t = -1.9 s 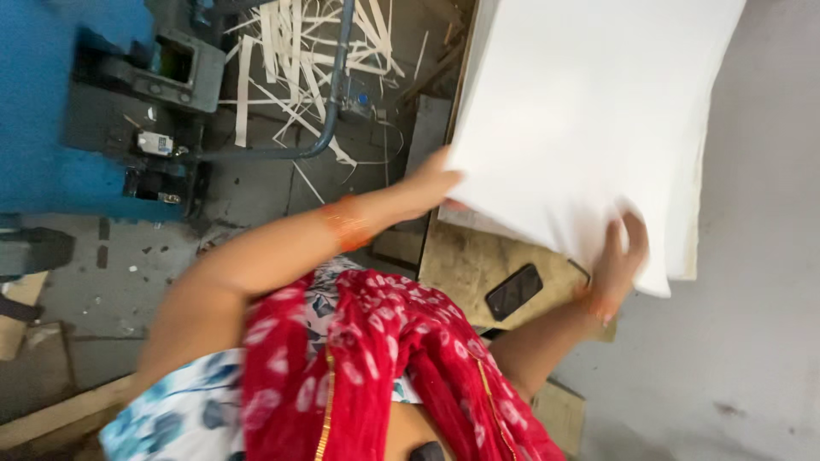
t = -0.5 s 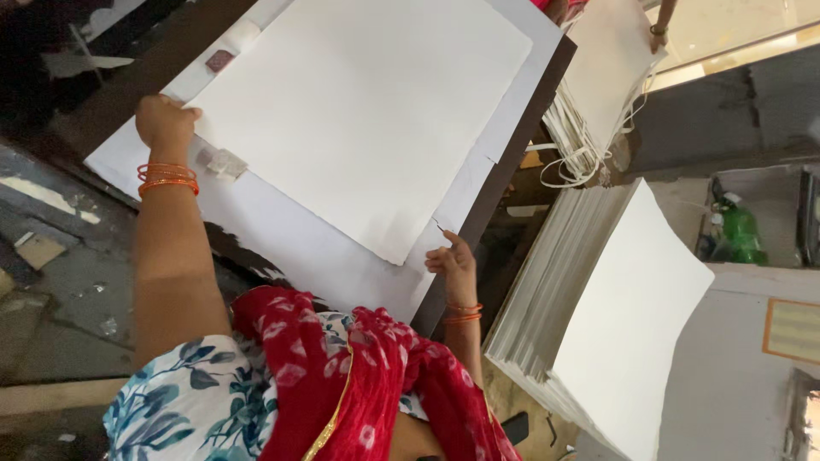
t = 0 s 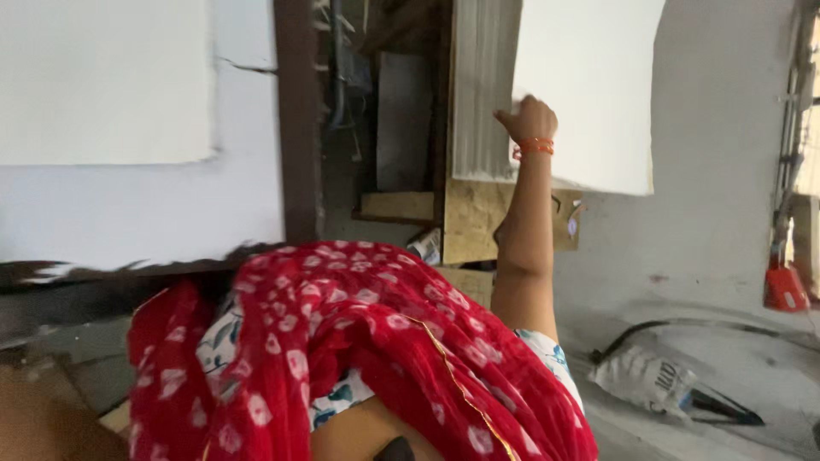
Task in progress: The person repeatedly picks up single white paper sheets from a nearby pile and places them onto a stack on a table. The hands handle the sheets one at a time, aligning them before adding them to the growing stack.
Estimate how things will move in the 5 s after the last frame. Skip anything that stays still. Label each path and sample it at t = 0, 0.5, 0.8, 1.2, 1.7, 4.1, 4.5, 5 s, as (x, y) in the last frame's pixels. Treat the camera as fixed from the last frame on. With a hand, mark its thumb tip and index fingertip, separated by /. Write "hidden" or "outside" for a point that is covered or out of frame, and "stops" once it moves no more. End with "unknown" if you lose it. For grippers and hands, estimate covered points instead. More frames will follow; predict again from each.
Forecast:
white paper sheet: (589, 77) (566, 120) (543, 111) (526, 104) (499, 36) hidden hidden hidden
white paper sheet: hidden hidden hidden hidden hidden (581, 126) (559, 119) (550, 105)
right hand: (496, 118)/(524, 117) (487, 125)/(495, 122) (449, 108)/(460, 108) (420, 104)/(434, 102) (559, 159)/(562, 150) (489, 126)/(501, 124) (457, 115)/(473, 113) (431, 108)/(448, 108)

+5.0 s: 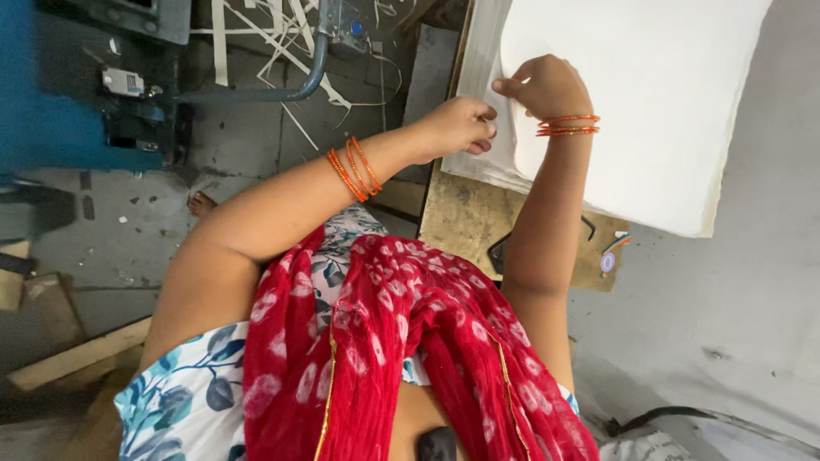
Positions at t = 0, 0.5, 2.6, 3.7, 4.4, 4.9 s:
white paper sheet: (630, 96) (640, 75) hidden outside hidden hidden
white paper sheet: hidden hidden (664, 139) (593, 27) outside outside
left hand: (494, 128)/(498, 121) (503, 124)/(517, 93) unknown
right hand: (496, 87)/(514, 90) (551, 84)/(554, 81) (580, 115)/(588, 123) (647, 237)/(656, 227) (502, 93)/(512, 73) (416, 80)/(416, 61)

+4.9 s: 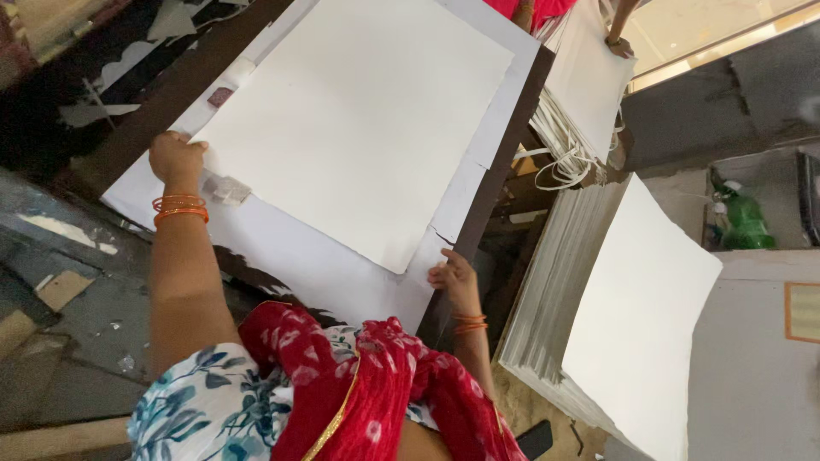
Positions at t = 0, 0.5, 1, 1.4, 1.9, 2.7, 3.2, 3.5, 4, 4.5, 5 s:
white paper sheet: (359, 122) (280, 144) hidden hidden hidden hidden hidden hidden hidden hidden hidden
white paper sheet: (638, 314) (652, 337) (621, 330) (608, 317) (595, 294) (596, 300) (583, 279) (580, 281) (587, 282) (596, 278) (543, 269)
right hand: (443, 263)/(445, 252) (549, 331)/(571, 344) (539, 306)/(553, 317) (516, 285)/(535, 296) (495, 271)/(517, 279) (514, 280)/(534, 296) (521, 276)/(529, 286) (518, 274)/(526, 281) (511, 273)/(523, 282) (552, 270)/(539, 272) (604, 452)/(603, 449)

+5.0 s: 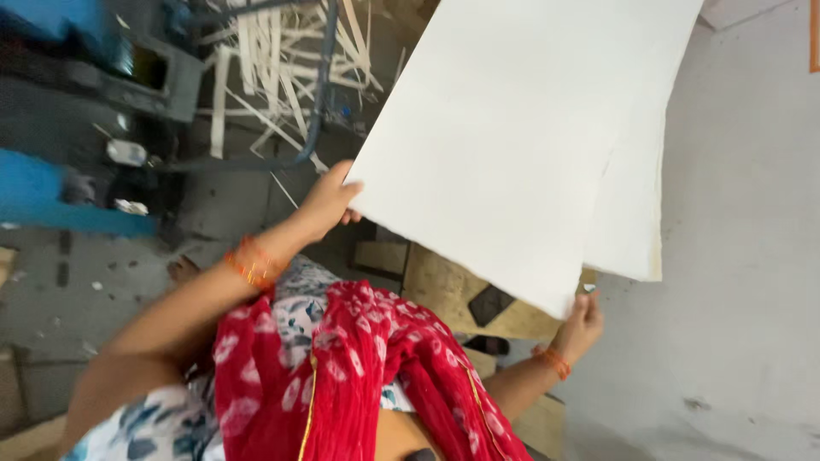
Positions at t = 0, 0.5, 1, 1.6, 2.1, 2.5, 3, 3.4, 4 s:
white paper sheet: (500, 128) (465, 66) outside (200, 39) (184, 117) stops
white paper sheet: (634, 192) (634, 192) (634, 192) (634, 192) (618, 206) (599, 186) (569, 189) (628, 140) (424, 138)
left hand: (374, 182)/(383, 172) (307, 72)/(321, 25) (37, 64)/(15, 66) (55, 83)/(41, 87) unknown
right hand: (583, 294)/(583, 291) (525, 221)/(542, 204) (361, 123)/(369, 100) (533, 171)/(543, 167) (536, 205)/(552, 203) (509, 184)/(526, 180) (479, 167)/(496, 167) (525, 170)/(528, 169) (533, 261)/(541, 242)

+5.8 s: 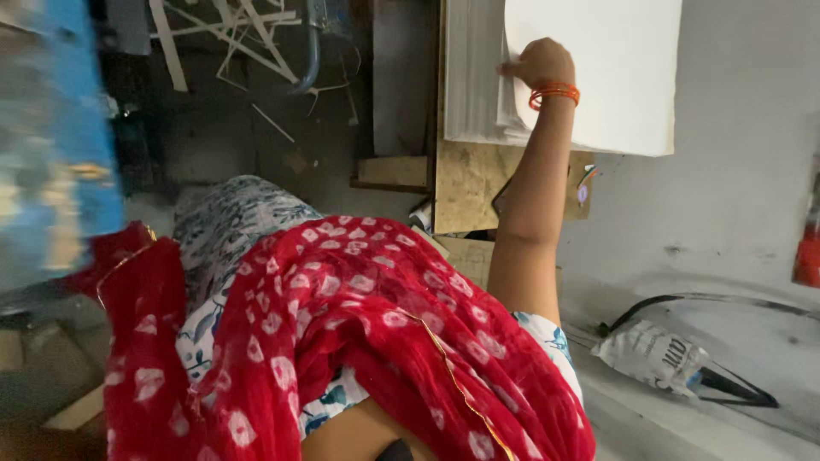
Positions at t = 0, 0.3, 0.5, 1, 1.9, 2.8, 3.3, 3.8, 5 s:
white paper sheet: (596, 58) (586, 75) (571, 60) (542, 9) outside outside outside hidden hidden
white paper sheet: hidden hidden hidden hidden outside outside outside (579, 48) outside
right hand: (501, 75)/(529, 79) (489, 79)/(509, 74) (459, 62)/(482, 56) (404, 44)/(437, 54) (503, 142)/(515, 120) outside (503, 89)/(532, 90) (481, 56)/(496, 51) (484, 58)/(486, 39)

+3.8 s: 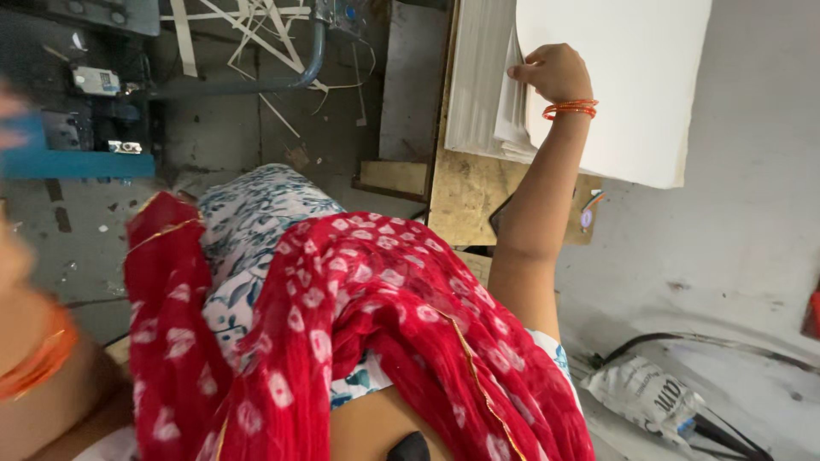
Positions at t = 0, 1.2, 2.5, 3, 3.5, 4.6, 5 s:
white paper sheet: (612, 77) outside outside outside stops
white paper sheet: hidden hidden (636, 22) (681, 20) (624, 87) (608, 26) outside
left hand: (64, 108)/(17, 40) (433, 88)/(450, 42) outside unknown
right hand: (513, 72)/(528, 69) (521, 76)/(524, 58) outside (544, 87)/(569, 73) (525, 90)/(530, 87) (561, 101)/(566, 92) (529, 192)/(542, 178)

